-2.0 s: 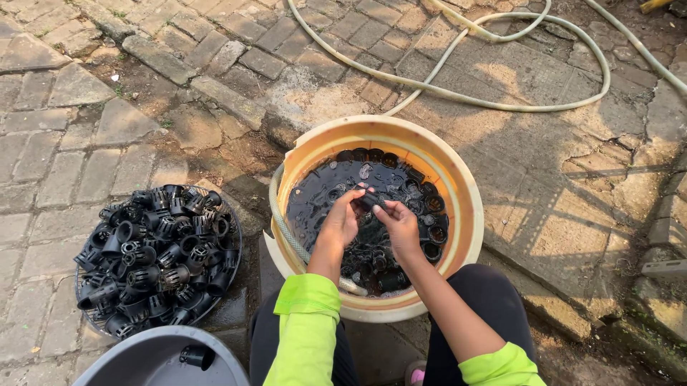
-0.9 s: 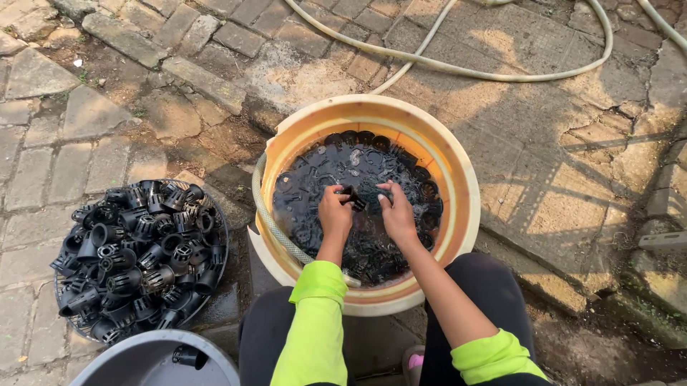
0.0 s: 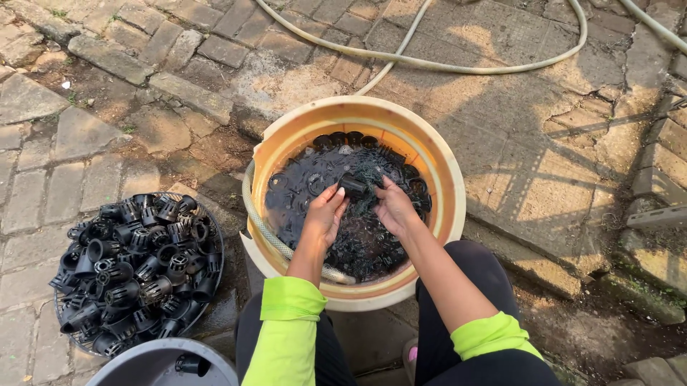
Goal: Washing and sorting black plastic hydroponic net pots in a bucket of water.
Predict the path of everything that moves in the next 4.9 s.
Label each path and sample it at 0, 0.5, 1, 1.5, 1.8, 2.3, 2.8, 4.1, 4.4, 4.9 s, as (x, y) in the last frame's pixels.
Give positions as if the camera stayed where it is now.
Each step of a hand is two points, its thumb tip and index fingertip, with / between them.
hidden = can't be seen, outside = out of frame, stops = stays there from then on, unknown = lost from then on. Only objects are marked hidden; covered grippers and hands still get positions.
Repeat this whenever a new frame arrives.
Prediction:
black plastic net pot: (352, 184) (346, 188) (346, 198) (316, 210) (325, 202) (341, 189) (196, 272) hidden hidden hidden
dark green scouring pad: (371, 178) (360, 188) (376, 189) (377, 216) (373, 216) (382, 199) (396, 180) (377, 196) (382, 197) (376, 187)
left hand: (340, 190)/(344, 183) (334, 188)/(339, 191) (352, 196)/(343, 207) (321, 207)/(317, 205) (341, 225)/(338, 224) (345, 186)/(316, 178) (208, 275)/(178, 270) (339, 234)/(335, 216) (341, 231)/(331, 220) (362, 194)/(356, 176)
right hand: (373, 188)/(371, 171) (357, 197)/(357, 182) (377, 195)/(372, 178) (382, 217)/(373, 207) (377, 219)/(366, 207) (384, 186)/(394, 176) (390, 186)/(402, 176) (385, 187)/(386, 179) (385, 187)/(389, 178) (374, 187)/(373, 170)

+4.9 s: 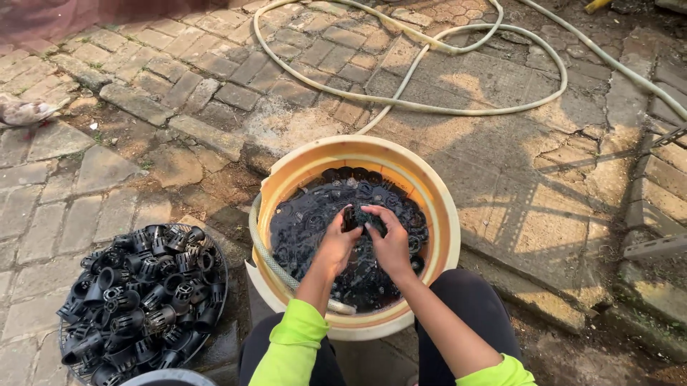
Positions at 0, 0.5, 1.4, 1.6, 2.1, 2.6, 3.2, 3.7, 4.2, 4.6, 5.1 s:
black plastic net pot: (350, 219) (361, 224) (367, 223) (360, 225) (337, 205) (352, 214) (345, 209) (344, 212) (334, 218) (341, 221) (345, 215)
left hand: (359, 225)/(353, 208) (363, 236)/(359, 210) (357, 229)/(358, 217) (353, 229)/(353, 216) (335, 215)/(333, 212) (349, 223)/(353, 213) (338, 208)/(339, 205) (346, 208)/(341, 198) (346, 208)/(339, 212) (346, 207)/(341, 213) (351, 203)/(343, 208)
right hand: (369, 219)/(368, 203) (380, 222)/(377, 209) (376, 218)/(371, 208) (374, 222)/(368, 211) (353, 235)/(356, 221) (376, 214)/(373, 201) (376, 217)/(383, 199) (365, 216)/(373, 200) (358, 228)/(363, 216) (358, 233)/(358, 220) (368, 226)/(369, 212)

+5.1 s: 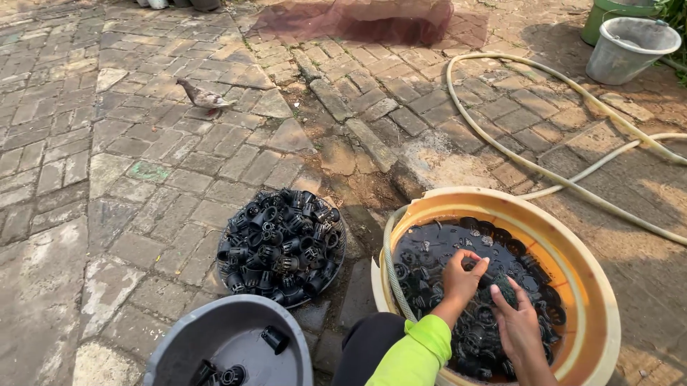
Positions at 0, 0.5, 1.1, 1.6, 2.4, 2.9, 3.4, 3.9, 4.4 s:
black plastic net pot: (474, 268) (484, 279) (482, 275) (479, 276) (477, 268) (484, 276) (490, 277) (506, 272) (502, 276)
dark green scouring pad: (503, 293) (506, 294) (509, 291) (502, 291) (498, 289) (498, 296) (502, 294) (525, 292) (514, 295)
left hand: (487, 260)/(475, 261) (490, 262)/(482, 267) (473, 256)/(476, 257) (476, 255)/(478, 259) (484, 260)/(480, 255) (482, 257)/(482, 258) (492, 260)/(491, 261) (507, 257)/(503, 254) (504, 257)/(498, 255)
right hand: (496, 291)/(501, 278) (502, 289)/(505, 279) (495, 292)/(505, 277) (486, 289)/(499, 279) (488, 289)/(494, 282) (487, 290)/(494, 285) (493, 292)/(502, 289) (510, 288)/(517, 283) (503, 290)/(510, 286)

